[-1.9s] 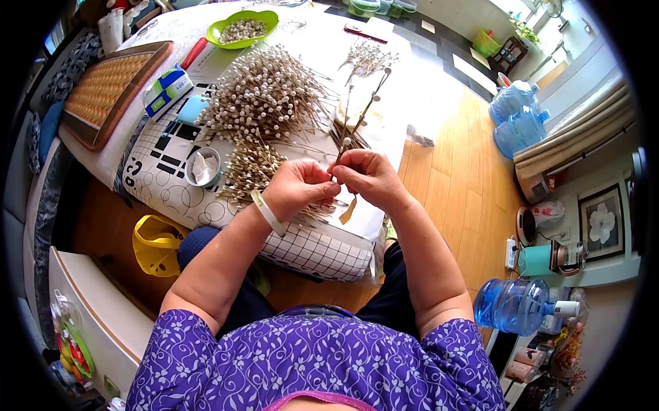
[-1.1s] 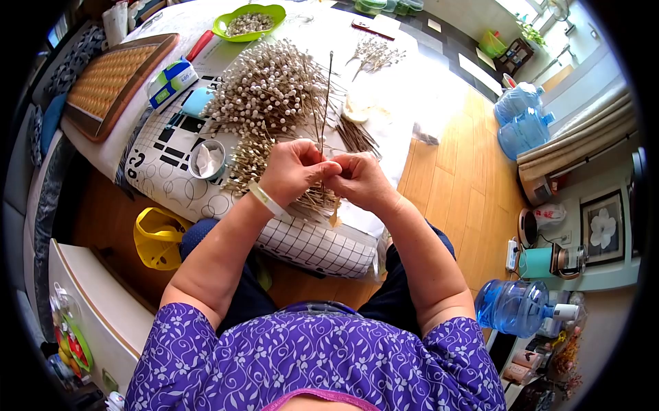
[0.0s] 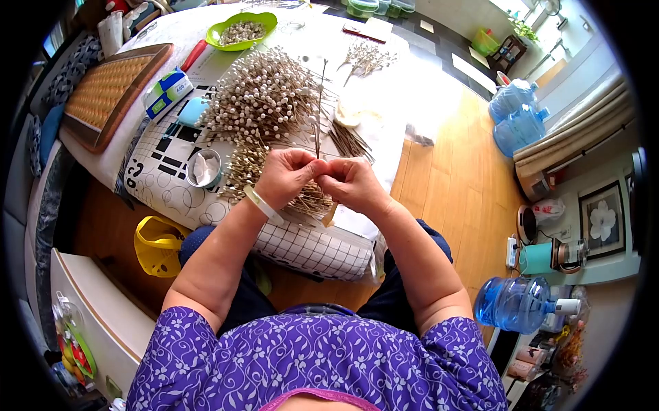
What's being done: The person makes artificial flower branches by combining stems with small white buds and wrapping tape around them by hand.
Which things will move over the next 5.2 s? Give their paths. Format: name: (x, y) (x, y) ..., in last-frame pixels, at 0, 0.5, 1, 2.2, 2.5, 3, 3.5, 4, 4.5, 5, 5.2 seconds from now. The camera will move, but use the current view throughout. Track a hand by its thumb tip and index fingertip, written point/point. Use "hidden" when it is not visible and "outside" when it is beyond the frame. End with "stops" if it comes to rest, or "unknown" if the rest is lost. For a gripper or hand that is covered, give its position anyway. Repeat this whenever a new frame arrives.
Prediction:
taped branch with white buds: (319, 118) (321, 115) (346, 124) (267, 89) (245, 83) (239, 81) (223, 80) (224, 81) (220, 81) (222, 81) (233, 83)
left hand: (321, 166)/(324, 167) (316, 164)/(321, 165) (326, 174)/(330, 176) (268, 145)/(271, 148) (253, 136)/(256, 139) (248, 132)/(252, 135) (235, 132)/(239, 132) (241, 129)/(244, 128) (234, 126)/(237, 126) (238, 126)/(242, 127) (252, 137)/(256, 139)
right hand: (321, 178)/(320, 181) (336, 178)/(336, 179) (330, 154)/(332, 161) (323, 134)/(323, 135) (289, 116)/(296, 116) (293, 109)/(298, 108) (347, 173)/(348, 181) (349, 195)/(356, 203) (344, 152)/(341, 152) (388, 206)/(390, 206) (363, 228)/(368, 227)

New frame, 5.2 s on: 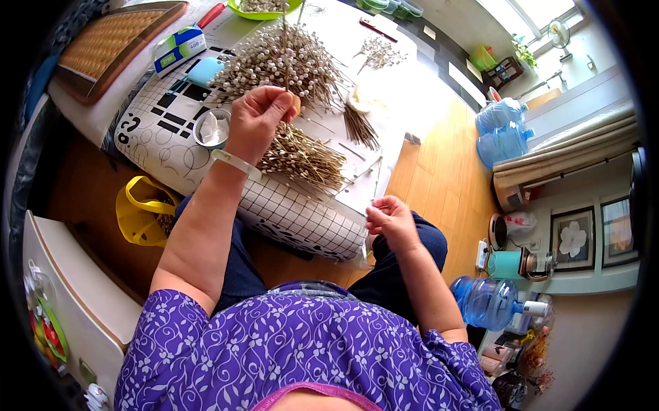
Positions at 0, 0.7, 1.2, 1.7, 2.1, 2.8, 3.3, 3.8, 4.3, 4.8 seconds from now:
taped branch with white buds: (287, 43) (401, 192) (412, 256) (420, 254) (419, 283) (416, 284) (413, 284) (401, 205) (416, 175) (412, 174)
loose bunch of white bud stems: hidden (363, 172) (363, 172) (363, 172) (363, 172) (361, 176) (360, 177) (424, 154) (379, 122) (377, 120)
left hand: (294, 100)/(296, 102) (365, 223)/(361, 227) (360, 268)/(359, 267) (359, 271)/(355, 271) (358, 290)/(354, 290) (361, 291)/(356, 291) (358, 292)/(355, 290) (356, 232)/(356, 229) (357, 202)/(357, 199) (355, 199)/(358, 196)
right hand: (371, 207)/(374, 207) (357, 206)/(359, 206) (359, 181)/(362, 182) (319, 150)/(325, 149) (378, 190)/(378, 195) (362, 206)/(363, 212) (354, 209)/(365, 214) (399, 184)/(399, 188) (354, 172)/(356, 177) (357, 171)/(357, 176)

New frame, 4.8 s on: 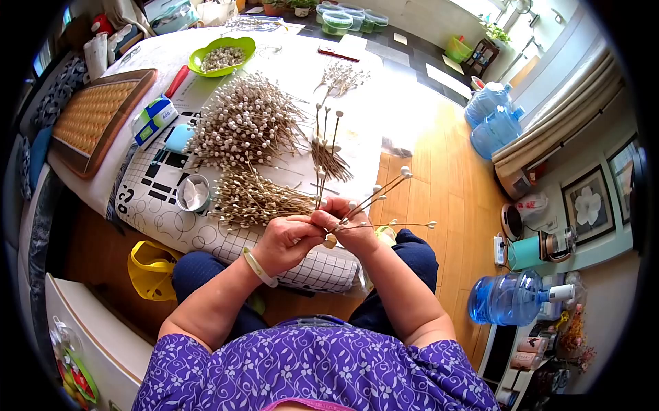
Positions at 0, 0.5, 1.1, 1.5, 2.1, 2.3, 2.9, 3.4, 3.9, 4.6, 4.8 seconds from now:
taped branch with white buds: (373, 203) (353, 183) (355, 183) (360, 186) (348, 178) (339, 165) (334, 159) (331, 157) (331, 155) (326, 151) (331, 156)
loose bunch of white bud stems: (323, 159) (317, 147) (321, 145) (323, 153) (312, 150) (303, 144) (301, 143) (301, 144) (303, 144) (302, 140) (309, 144)
left hand: (319, 240)/(320, 237) (310, 225)/(309, 222) (309, 224)/(307, 222) (310, 226)/(308, 224) (305, 221)/(302, 218) (302, 215)/(300, 213) (304, 212)/(304, 210) (307, 213)/(307, 213) (307, 212)/(308, 213) (303, 208)/(305, 211) (306, 217)/(308, 218)
right hand: (315, 213)/(317, 218) (337, 166)/(344, 165) (348, 139)/(351, 141) (341, 115)/(339, 115) (341, 113)/(339, 115) (356, 117)/(357, 120) (333, 191)/(333, 191) (333, 191)/(334, 190) (332, 188)/(333, 188) (352, 133)/(359, 134) (326, 170)/(320, 168)

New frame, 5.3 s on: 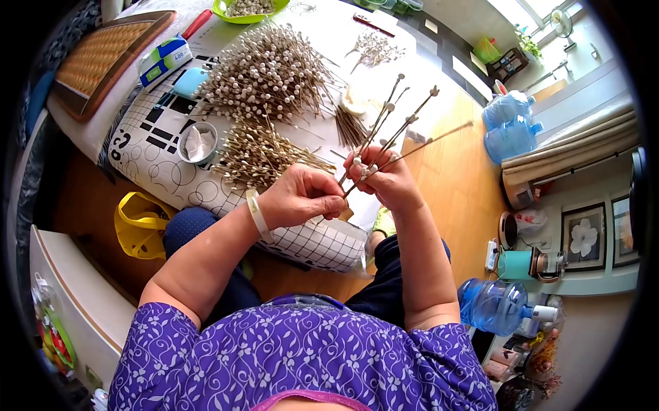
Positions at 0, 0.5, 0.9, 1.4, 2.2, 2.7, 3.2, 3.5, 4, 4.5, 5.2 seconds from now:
taped branch with white buds: (389, 149) (364, 126) (358, 126) (357, 127) (375, 132) (377, 131) (371, 127) (372, 129) (371, 121) (368, 124) (358, 116)
loose bunch of white bud stems: (373, 132) (400, 126) (377, 123) (374, 126) (379, 130) (381, 130) (373, 126) (374, 128) (372, 121) (369, 123) (359, 115)
left hand: (342, 204)/(339, 210) (338, 181)/(342, 183) (334, 174)/(338, 178) (333, 172)/(338, 177) (332, 179)/(334, 177) (328, 178)/(331, 170) (324, 169)/(324, 169) (321, 158)/(320, 156) (322, 160)/(319, 161) (327, 168)/(329, 162) (325, 160)/(331, 168)
right hand: (353, 166)/(352, 169) (383, 144)/(378, 144) (351, 163)/(348, 166) (341, 162)/(341, 165) (343, 160)/(339, 160) (344, 157)/(343, 155) (334, 168)/(331, 151) (330, 170)/(327, 166) (336, 159)/(330, 158) stops

